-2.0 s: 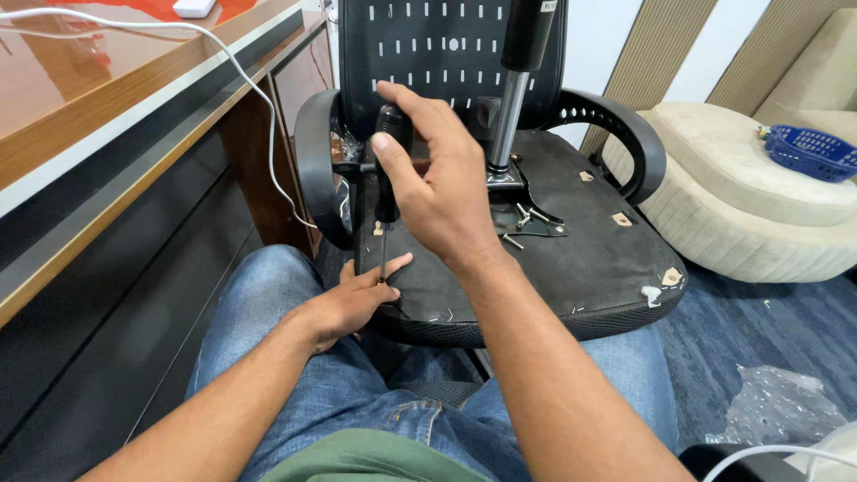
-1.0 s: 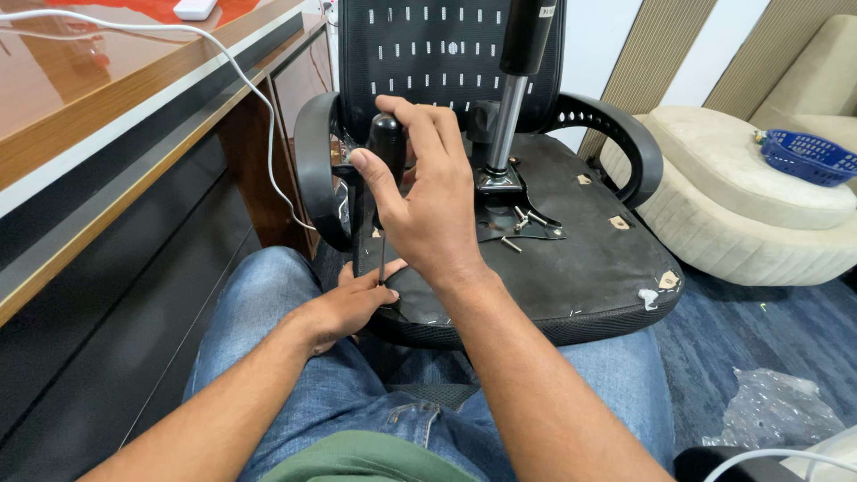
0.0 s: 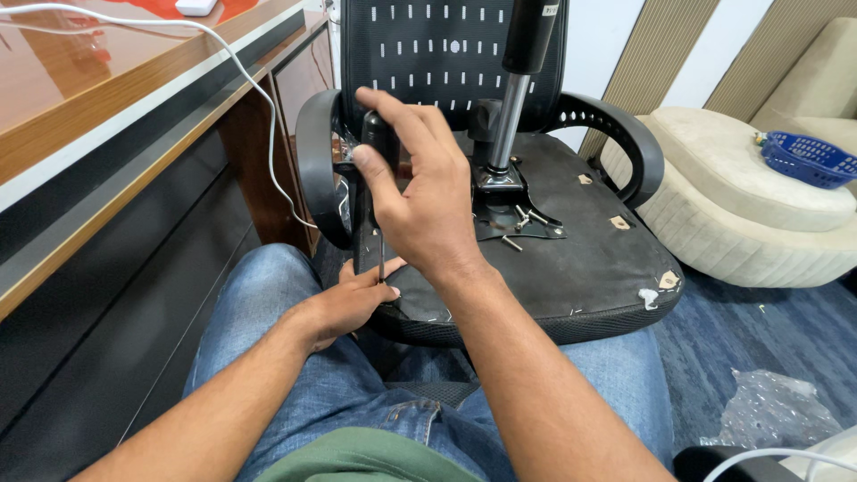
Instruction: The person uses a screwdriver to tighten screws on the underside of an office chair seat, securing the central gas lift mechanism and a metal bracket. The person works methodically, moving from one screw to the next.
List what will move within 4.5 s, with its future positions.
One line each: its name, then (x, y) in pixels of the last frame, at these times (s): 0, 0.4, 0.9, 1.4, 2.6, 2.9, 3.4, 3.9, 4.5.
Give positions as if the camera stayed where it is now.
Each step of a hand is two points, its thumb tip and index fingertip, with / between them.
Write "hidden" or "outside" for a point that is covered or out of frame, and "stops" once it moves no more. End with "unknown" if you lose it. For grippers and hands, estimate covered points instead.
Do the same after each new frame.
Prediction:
right hand: (358, 149)/(359, 93) (388, 150)/(374, 81) (389, 146)/(383, 81) (374, 148)/(370, 101) (397, 135)/(385, 78) (363, 150)/(371, 109) (363, 147)/(359, 100) (371, 151)/(366, 93) (364, 156)/(365, 102)

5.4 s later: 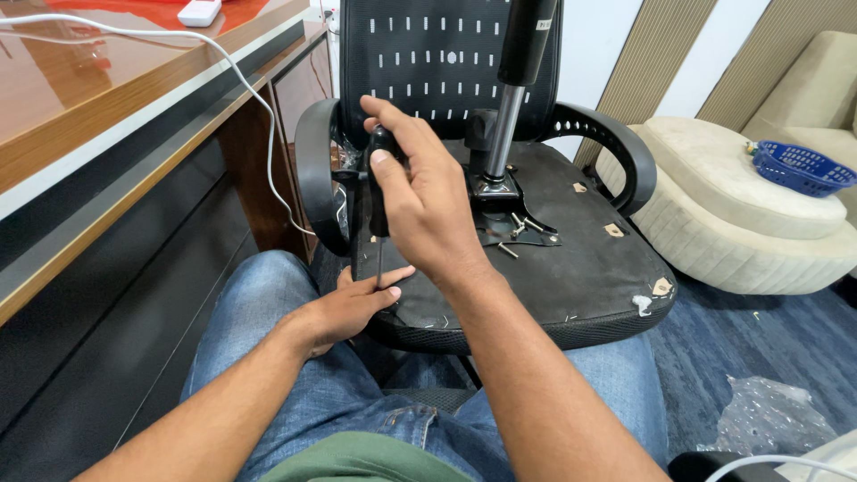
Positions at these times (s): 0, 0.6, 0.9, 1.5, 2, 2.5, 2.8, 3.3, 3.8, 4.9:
right hand: (383, 156)/(366, 98) (385, 156)/(372, 99) (382, 156)/(382, 115) (381, 151)/(386, 119) (365, 163)/(378, 125) (365, 164)/(364, 118) (382, 162)/(367, 102) (386, 153)/(370, 107) (382, 151)/(385, 113) (369, 157)/(368, 112)

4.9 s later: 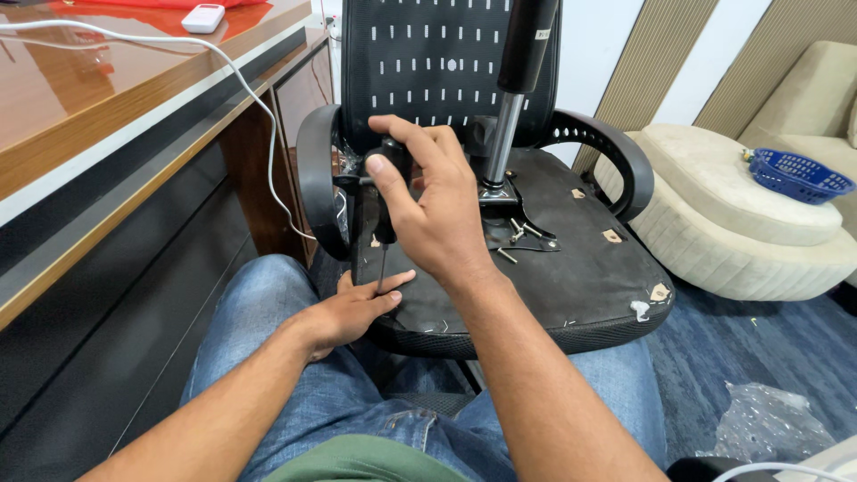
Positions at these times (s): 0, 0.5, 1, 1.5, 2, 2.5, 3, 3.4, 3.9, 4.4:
right hand: (373, 163)/(373, 120) (375, 166)/(378, 126) (376, 165)/(386, 136) (364, 171)/(362, 124) (376, 170)/(372, 121) (372, 168)/(366, 115) (385, 161)/(371, 113) (379, 150)/(369, 117) (379, 153)/(381, 131) (374, 162)/(372, 129)

